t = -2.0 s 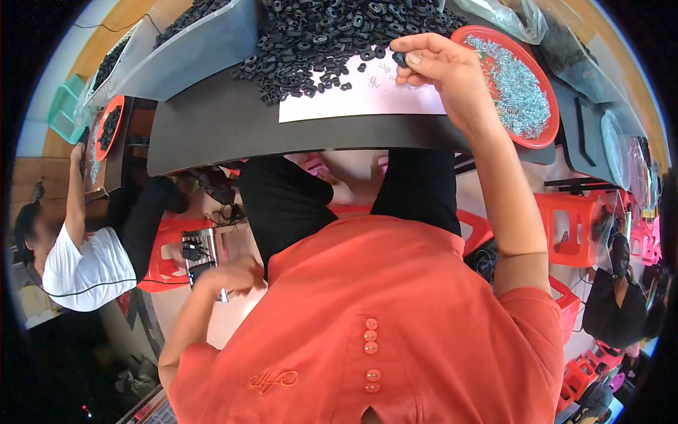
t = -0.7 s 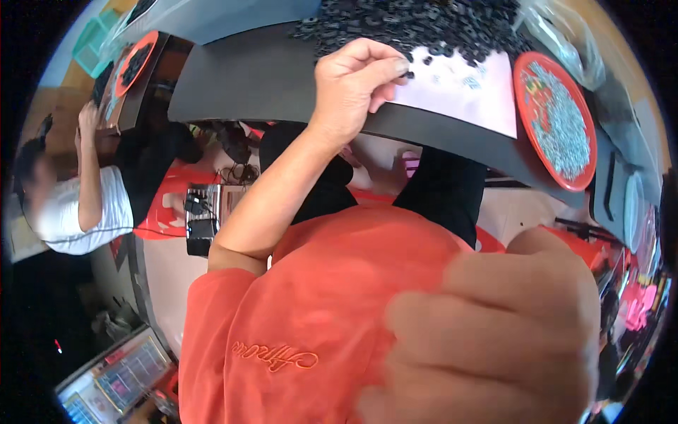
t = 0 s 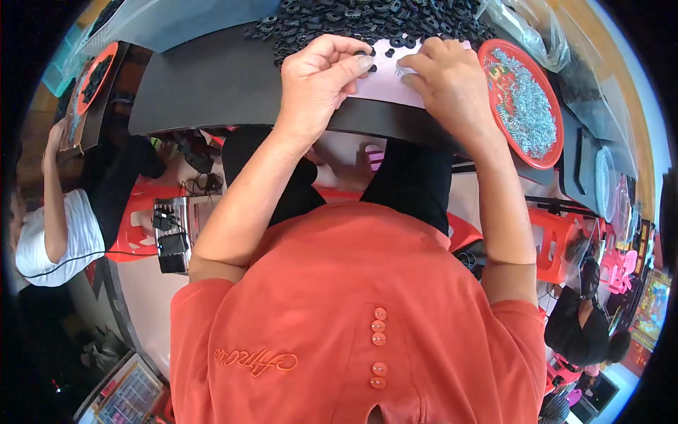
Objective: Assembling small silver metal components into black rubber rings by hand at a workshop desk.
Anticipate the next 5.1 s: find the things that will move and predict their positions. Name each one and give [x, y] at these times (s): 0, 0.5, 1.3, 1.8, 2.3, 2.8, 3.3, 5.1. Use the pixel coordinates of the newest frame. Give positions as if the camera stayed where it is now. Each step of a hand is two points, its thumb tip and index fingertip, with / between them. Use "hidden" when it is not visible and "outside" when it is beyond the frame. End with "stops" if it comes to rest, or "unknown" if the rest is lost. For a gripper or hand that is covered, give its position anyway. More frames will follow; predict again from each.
black rubber ring: [366, 56] [365, 57] [397, 45] [393, 45] [387, 54] [388, 56] [386, 56] [390, 51]
left hand: [366, 59]/[368, 49] [373, 65]/[372, 56] [402, 56]/[402, 39] [396, 50]/[394, 46] [395, 46]/[390, 46] [397, 47]/[392, 47] [395, 47]/[389, 51] [393, 61]/[394, 36]
right hand: [413, 75]/[414, 66] [409, 58]/[405, 53] [410, 46]/[403, 56] [408, 43]/[408, 60] [408, 50]/[401, 50] [410, 52]/[403, 50] [408, 51]/[409, 47] [404, 53]/[406, 44]

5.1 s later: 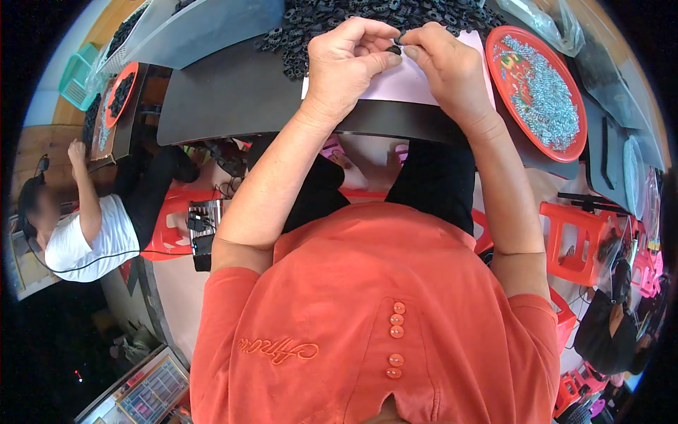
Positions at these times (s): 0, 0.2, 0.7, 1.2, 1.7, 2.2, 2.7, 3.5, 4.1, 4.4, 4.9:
black rubber ring: [394, 50] [388, 45] [396, 39] [363, 38] [359, 36] outside [376, 12] [388, 26] [392, 29] [394, 34] [397, 33]
left hand: [398, 59]/[395, 34] [390, 51]/[387, 31] [393, 40]/[395, 30] [363, 41]/[363, 36] [360, 39]/[357, 37] outside/[344, 2] [375, 15]/[376, 12] [391, 30]/[386, 27] [394, 32]/[392, 30] [391, 36]/[391, 31] [395, 41]/[394, 37]
right hand: [407, 51]/[408, 41] [400, 59]/[396, 46] [394, 53]/[401, 36] [417, 41]/[410, 34] [405, 47]/[403, 42] [341, 59]/[338, 54] [411, 15]/[404, 12] [397, 16]/[391, 23] [401, 23]/[395, 25] [402, 29]/[400, 27] [409, 28]/[404, 25]

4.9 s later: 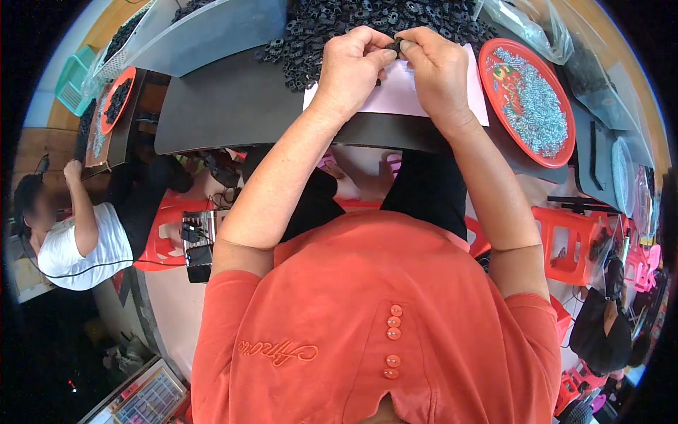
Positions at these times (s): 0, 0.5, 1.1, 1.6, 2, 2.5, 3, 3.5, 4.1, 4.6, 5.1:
right hand: [407, 42]/[401, 39] [406, 45]/[401, 41] [405, 48]/[403, 43] [404, 52]/[404, 48] [401, 55]/[400, 49] [404, 52]/[400, 45] [403, 51]/[400, 40] [391, 56]/[400, 36] [389, 66]/[409, 62] [384, 63]/[401, 48] [388, 62]/[402, 49]

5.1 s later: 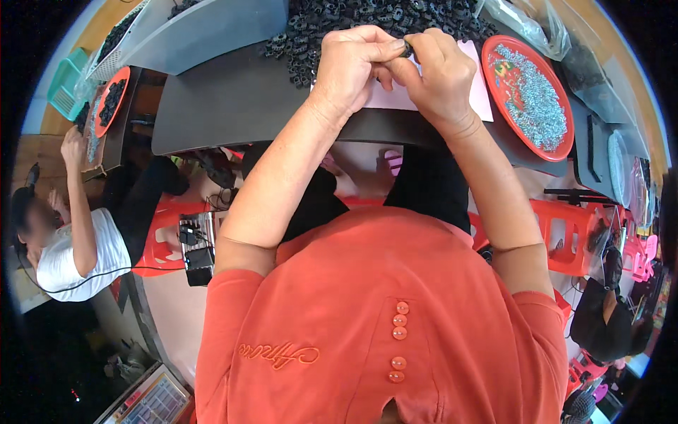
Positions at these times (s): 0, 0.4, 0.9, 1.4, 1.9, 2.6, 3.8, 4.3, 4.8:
small silver metal spring: hidden hidden hidden hidden hidden hidden hidden [489, 63] [423, 40]
left hand: [398, 44]/[401, 52] [378, 23]/[395, 37] [398, 37]/[402, 43] [415, 42]/[411, 48] outside [430, 56]/[433, 51] [430, 62]/[432, 55] [434, 55]/[443, 48] [423, 52]/[423, 37]
right hand: [394, 58]/[408, 46] [400, 50]/[416, 36] [393, 54]/[413, 34] [398, 51]/[413, 37] [521, 67]/[528, 59] [534, 102]/[535, 94] [499, 82]/[498, 75] [498, 68]/[498, 63] [433, 42]/[433, 50]

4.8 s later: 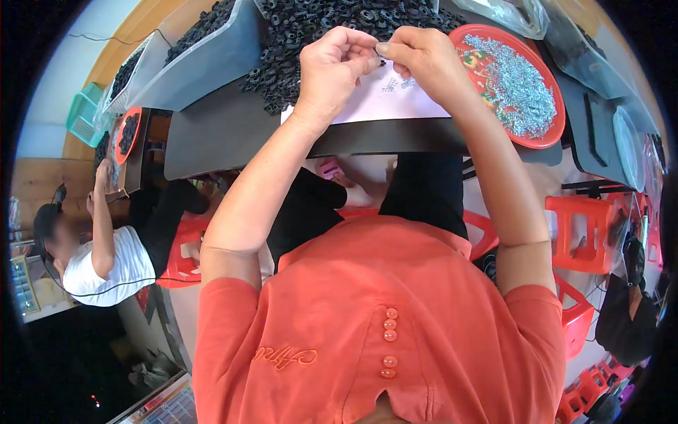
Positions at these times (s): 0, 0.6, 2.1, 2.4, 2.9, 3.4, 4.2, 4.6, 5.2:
black rubber ring: hidden hidden hidden hidden hidden hidden [353, 54] [355, 58] [366, 62]
left hand: [378, 60]/[375, 46] [372, 65]/[364, 46] [360, 62]/[365, 55] [352, 54]/[353, 47] [369, 62]/[370, 59] [370, 63]/[362, 59] [349, 51]/[353, 45] [350, 55]/[354, 50] [365, 64]/[366, 59]
right hand: [385, 49]/[392, 55] [375, 55]/[381, 62] [395, 36]/[394, 39] [400, 29]/[400, 30] [404, 27]/[402, 30] [401, 27]/[400, 30] [386, 52]/[384, 48] [385, 51]/[383, 49] [376, 49]/[371, 44]

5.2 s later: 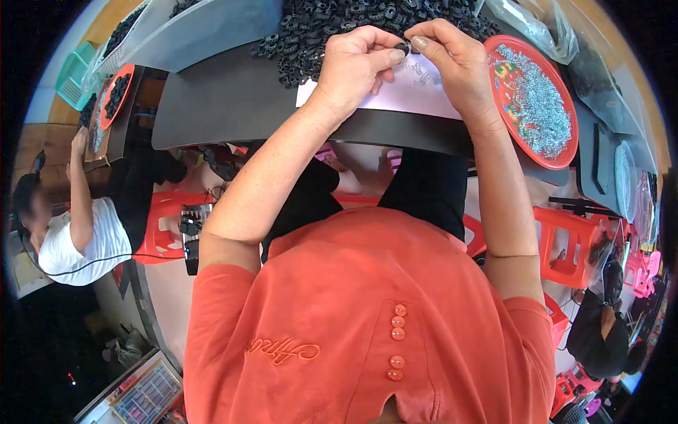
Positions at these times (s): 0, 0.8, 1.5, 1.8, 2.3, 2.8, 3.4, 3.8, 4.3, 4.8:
black rubber ring: [403, 50] [389, 41] [351, 11] [347, 11] [373, 28] [389, 41] stops
left hand: [402, 52]/[402, 47] [388, 38]/[389, 36] [347, 14]/[348, 9] [344, 14]/[346, 11] [372, 28]/[371, 23] [385, 39]/[385, 35] [386, 42]/[386, 39] [385, 43]/[383, 40] [382, 46]/[381, 45] [385, 50]/[385, 48]
right hand: [418, 40]/[412, 33] [418, 52]/[420, 47] [349, 50]/[340, 50] [342, 66]/[339, 61] [406, 17]/[398, 18] [397, 26]/[396, 33] [391, 31]/[398, 32] [392, 32]/[391, 36] [398, 38]/[393, 36] [401, 40]/[395, 34]

